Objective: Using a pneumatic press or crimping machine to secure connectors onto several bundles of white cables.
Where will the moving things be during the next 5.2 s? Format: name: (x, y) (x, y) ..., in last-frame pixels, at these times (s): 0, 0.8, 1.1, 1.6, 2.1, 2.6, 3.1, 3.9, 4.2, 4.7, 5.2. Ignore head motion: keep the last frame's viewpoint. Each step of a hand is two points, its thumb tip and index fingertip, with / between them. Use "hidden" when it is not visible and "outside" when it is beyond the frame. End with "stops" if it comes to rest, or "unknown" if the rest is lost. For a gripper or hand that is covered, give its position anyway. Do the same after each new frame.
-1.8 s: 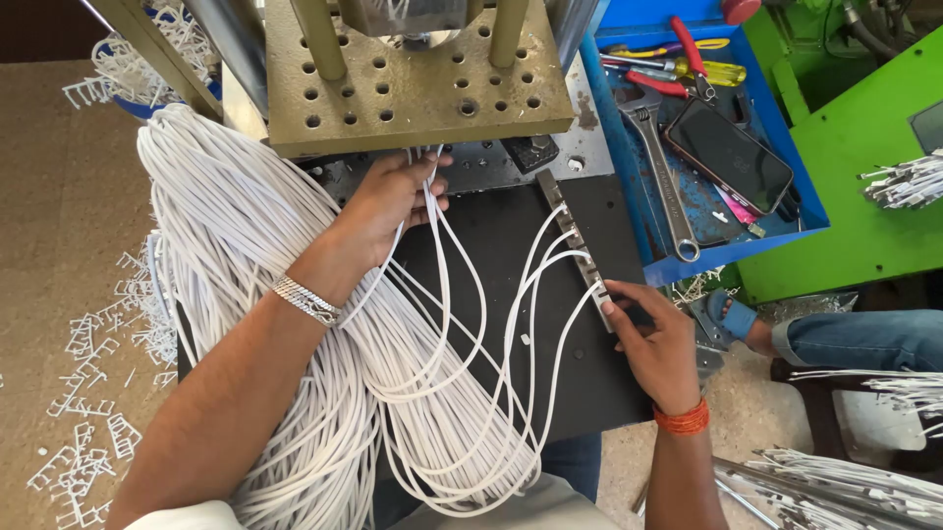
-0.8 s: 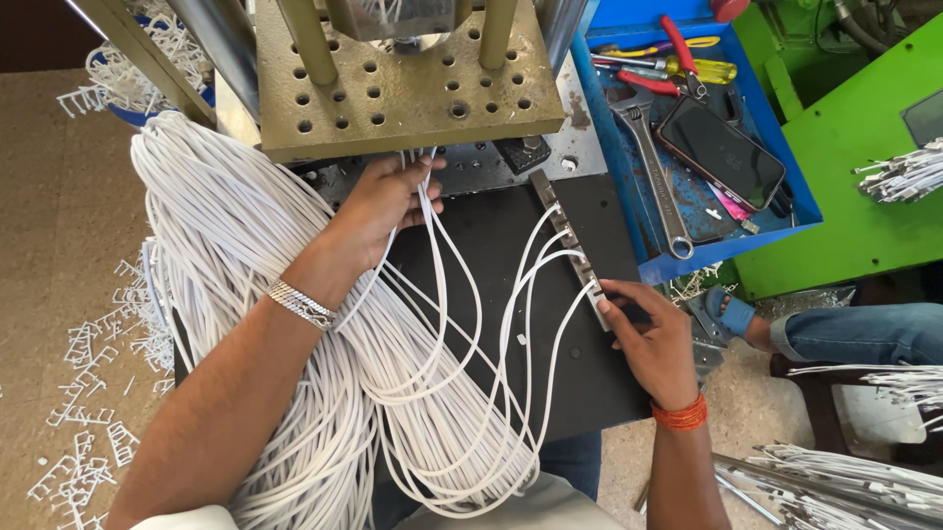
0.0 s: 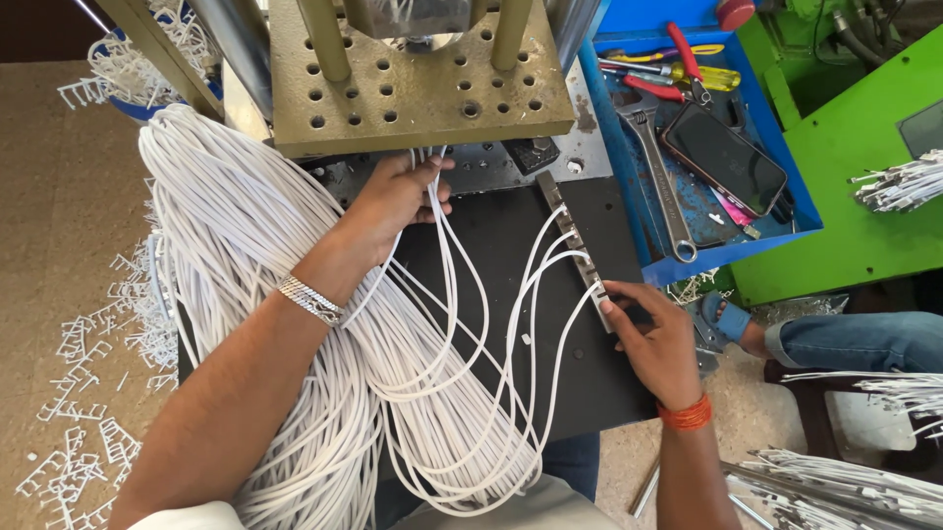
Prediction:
slotted metal fixture bar: (576, 252) (572, 283) (572, 283) (572, 283) (572, 283) (572, 283) (572, 283) (572, 283) (572, 283) (595, 254) (484, 94)
slotted metal fixture bar: hidden hidden hidden hidden (400, 85) (400, 85) (454, 79) (604, 165) (609, 227) (597, 218) (613, 230)
bunch of four white cables: (461, 294) (475, 292) (479, 291) (481, 288) (482, 287) (494, 292) (502, 276) (128, 467) (293, 431) hidden hidden
bunch of four white cables: (530, 346) (530, 346) (530, 346) (530, 346) (530, 346) (530, 346) (530, 346) (530, 346) (530, 346) (530, 346) (484, 288)
left hand: (434, 160)/(449, 170) (454, 181)/(447, 196) (455, 179)/(449, 196) (456, 180)/(449, 195) (456, 179)/(445, 196) (461, 199)/(464, 190) (464, 183)/(470, 187) outside outside (552, 310)/(520, 277) (483, 254)/(501, 292)
right hand: (606, 304)/(604, 284) (493, 107)/(478, 77) (480, 92)/(473, 75) (411, 87)/(429, 71) (447, 75)/(456, 65) (406, 236)/(365, 160) (478, 46)/(484, 32) (647, 200)/(659, 204) (645, 263)/(662, 255) (630, 280)/(640, 251) (564, 115)/(560, 116)

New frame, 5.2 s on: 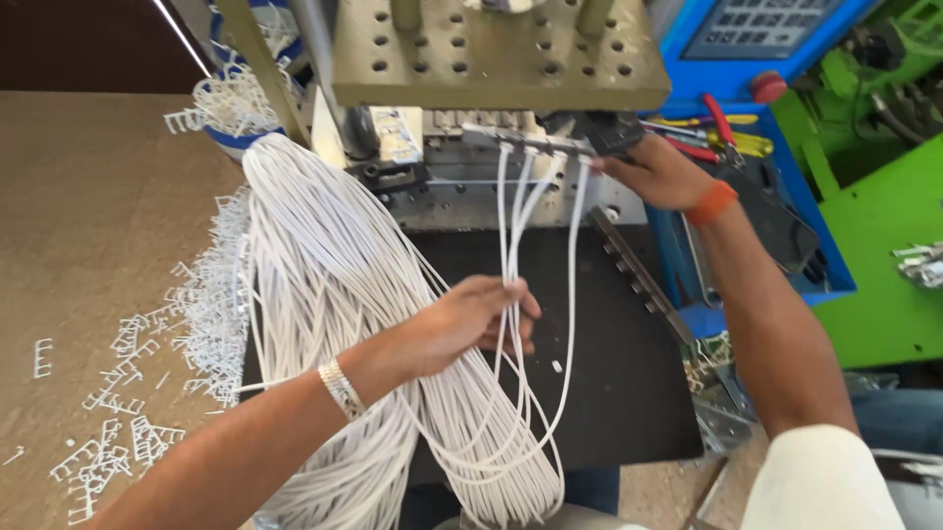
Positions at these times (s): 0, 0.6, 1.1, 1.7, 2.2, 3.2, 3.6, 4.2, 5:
slotted metal fixture bar: (533, 143) (485, 120) (482, 123) (476, 119) (471, 116) (485, 107) stops
bunch of four white cables: (520, 317) (507, 287) (507, 286) (508, 287) (501, 290) (515, 292) stops
left hand: (521, 285)/(535, 321) (487, 187)/(447, 229) (455, 157)/(455, 130) (457, 151)/(450, 128) (480, 169)/(464, 121) (452, 75)/(431, 78) (304, 162)/(286, 130) (430, 460)/(425, 434) (471, 486)/(473, 472)
right hand: (601, 166)/(596, 167) (533, 123)/(526, 115) (491, 133)/(519, 101) (499, 99)/(502, 89) (483, 125)/(494, 92) (629, 350)/(628, 333) (627, 355)/(626, 340) (618, 434)/(628, 373) (651, 338)/(672, 299)

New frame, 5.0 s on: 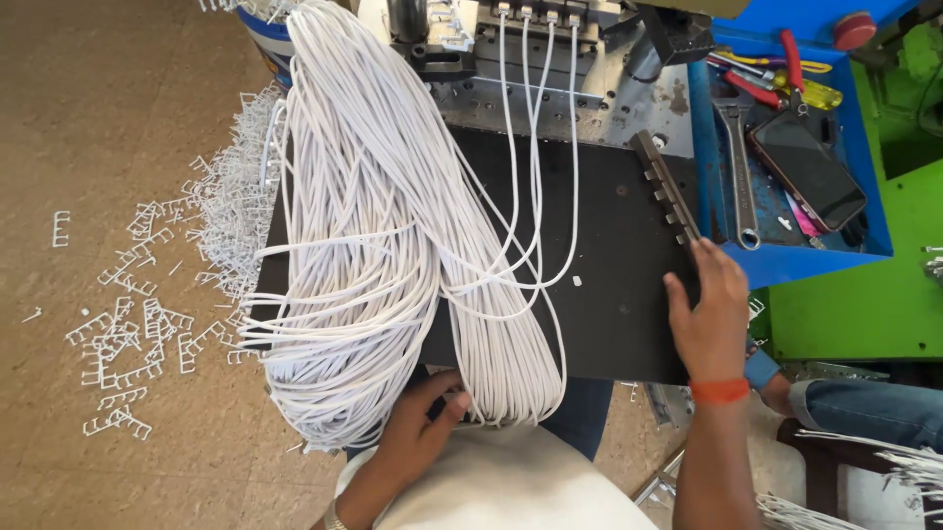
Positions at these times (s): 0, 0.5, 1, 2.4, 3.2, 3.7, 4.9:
slotted metal fixture bar: (670, 199) (668, 224) (664, 228) (704, 237) (704, 237) (701, 198) (702, 209)
bunch of four white cables: hidden (457, 363) (459, 360) (711, 290) (676, 325) (620, 324) (610, 337)
left hand: (462, 392)/(465, 382) (462, 383)/(457, 362) (475, 373)/(471, 362) (705, 315)/(691, 310) (767, 156)/(760, 160) (652, 157)/(646, 160) (672, 173)/(673, 173)
right hand: (666, 279)/(696, 242) (690, 283)/(690, 266) (687, 285)/(689, 270) (754, 317)/(774, 318) (753, 284)/(726, 278) (721, 285)/(684, 292) (722, 282)/(685, 269)

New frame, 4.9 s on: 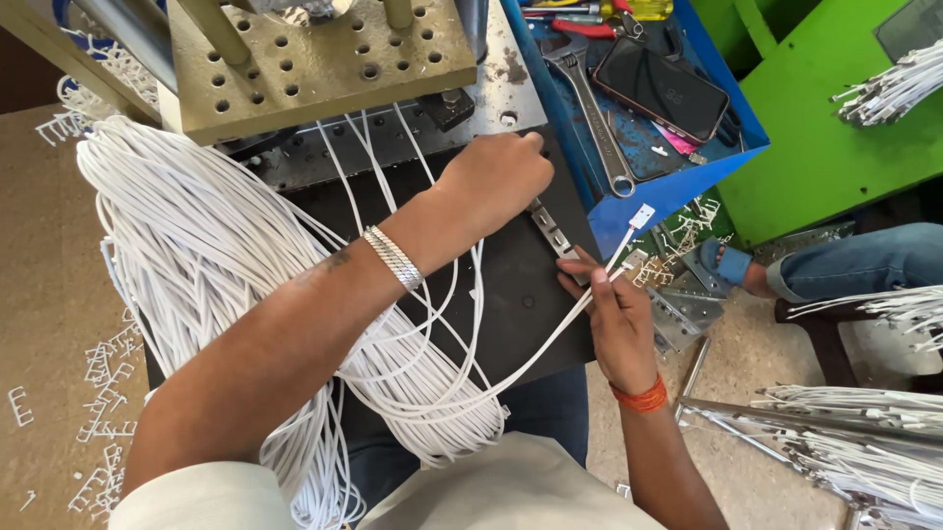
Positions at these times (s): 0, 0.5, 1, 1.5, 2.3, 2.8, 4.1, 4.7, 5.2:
slotted metal fixture bar: (547, 224) (534, 202) (536, 209) (524, 196) (540, 211) (539, 212) (518, 241) (521, 252) (522, 248)
bunch of four white cables: (393, 213) (393, 213) (393, 213) (393, 213) (393, 213) (393, 213) (425, 287) (409, 299) (409, 293)
bunch of four white cables: (523, 361) (523, 359) (518, 348) (514, 345) (496, 348) (496, 348) (502, 354) stops
left hand: (524, 186)/(525, 185) (613, 240)/(609, 203) (555, 217)/(551, 216) (610, 276)/(621, 258) (568, 248)/(562, 247) (568, 241)/(562, 241) (386, 148)/(404, 150) (380, 165)/(400, 173) (382, 161)/(411, 176)
right hand: (602, 274)/(570, 269) (596, 276)/(567, 269) (598, 272)/(562, 272) (585, 274)/(566, 283) (608, 270)/(565, 275) (602, 272)/(569, 264) (562, 294)/(568, 263) stops

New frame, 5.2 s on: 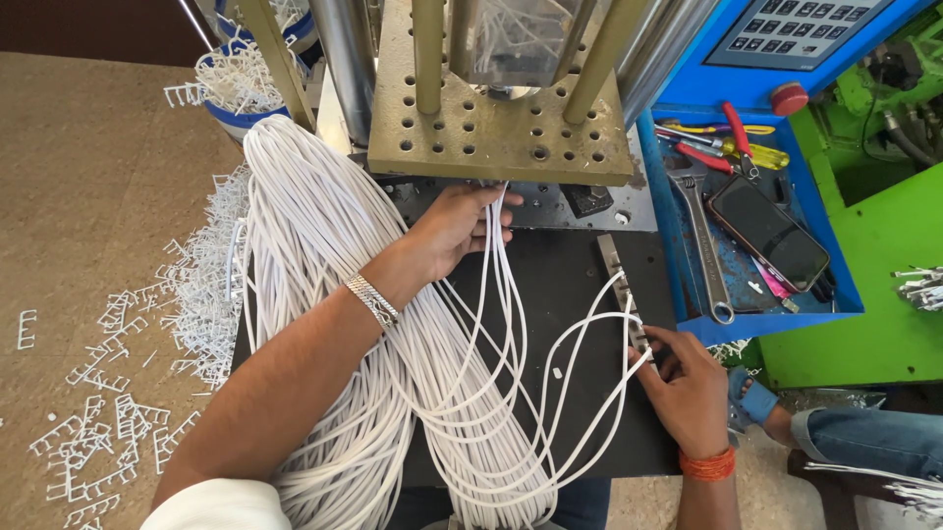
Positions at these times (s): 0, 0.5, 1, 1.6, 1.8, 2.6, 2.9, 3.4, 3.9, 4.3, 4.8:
slotted metal fixture bar: hidden hidden hidden hidden hidden (477, 122) (477, 122) (477, 122) (492, 124) (501, 126) (637, 263)
slotted metal fixture bar: (625, 303) (627, 304) (615, 331) stops
bunch of four white cables: (504, 317) (505, 316) (508, 319) (500, 312) (502, 315) (504, 315) (507, 312) (515, 333) (513, 313) (497, 325) (248, 527)
white plastic runner scrap: hidden hidden hidden hidden hidden (547, 188) (525, 169) (368, 212) (231, 249) hidden hidden
left hand: (500, 185)/(519, 206) (503, 187)/(515, 206) (504, 187)/(519, 208) (501, 188)/(514, 213) (502, 188)/(513, 213) (506, 198)/(515, 219) (506, 199)/(517, 221) (514, 204)/(524, 218) (510, 197)/(519, 221) (497, 198)/(504, 225) outside/(149, 507)
right hand: (631, 354)/(645, 328) (632, 359)/(646, 330) (660, 197)/(660, 177) (545, 135)/(540, 116) (534, 133)/(541, 125) (594, 205)/(590, 189) (560, 208)/(554, 195) (419, 250)/(378, 208) (530, 106)/(533, 91) (552, 148)/(568, 170) (663, 302)/(676, 303)

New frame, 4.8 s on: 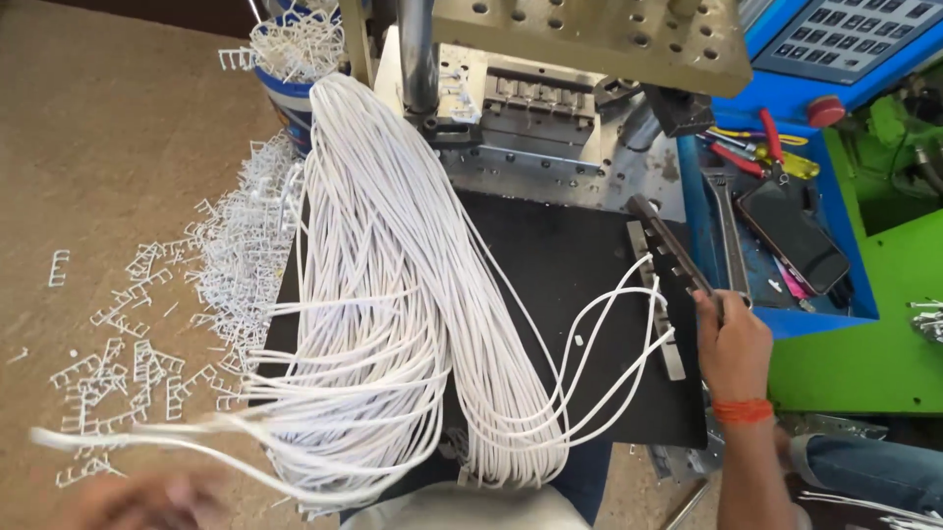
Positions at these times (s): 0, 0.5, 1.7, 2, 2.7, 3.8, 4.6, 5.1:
slotted metal fixture bar: (678, 253) (670, 257) (671, 277) (671, 277) hidden hidden hidden hidden
slotted metal fixture bar: (656, 300) (665, 284) (543, 91) (552, 84) (574, 92) (567, 89) (552, 89) (554, 94)
bunch of four white cables: (597, 361) (597, 361) (548, 257) (553, 251) (559, 257) (553, 255) stops
left hand: (153, 446)/(193, 420) (626, 319)/(595, 280) (553, 156)/(506, 189) (521, 120)/(519, 101) (546, 116)/(543, 110) (551, 123)/(557, 112) (586, 181)/(579, 154) (566, 129)/(562, 119)
right hand: (699, 294)/(710, 297) (667, 346)/(703, 313) (601, 110)/(596, 97) (580, 99)/(583, 92) (566, 153)/(579, 162) (580, 129)/(580, 116) (588, 104)/(590, 96) (580, 102)/(586, 99)

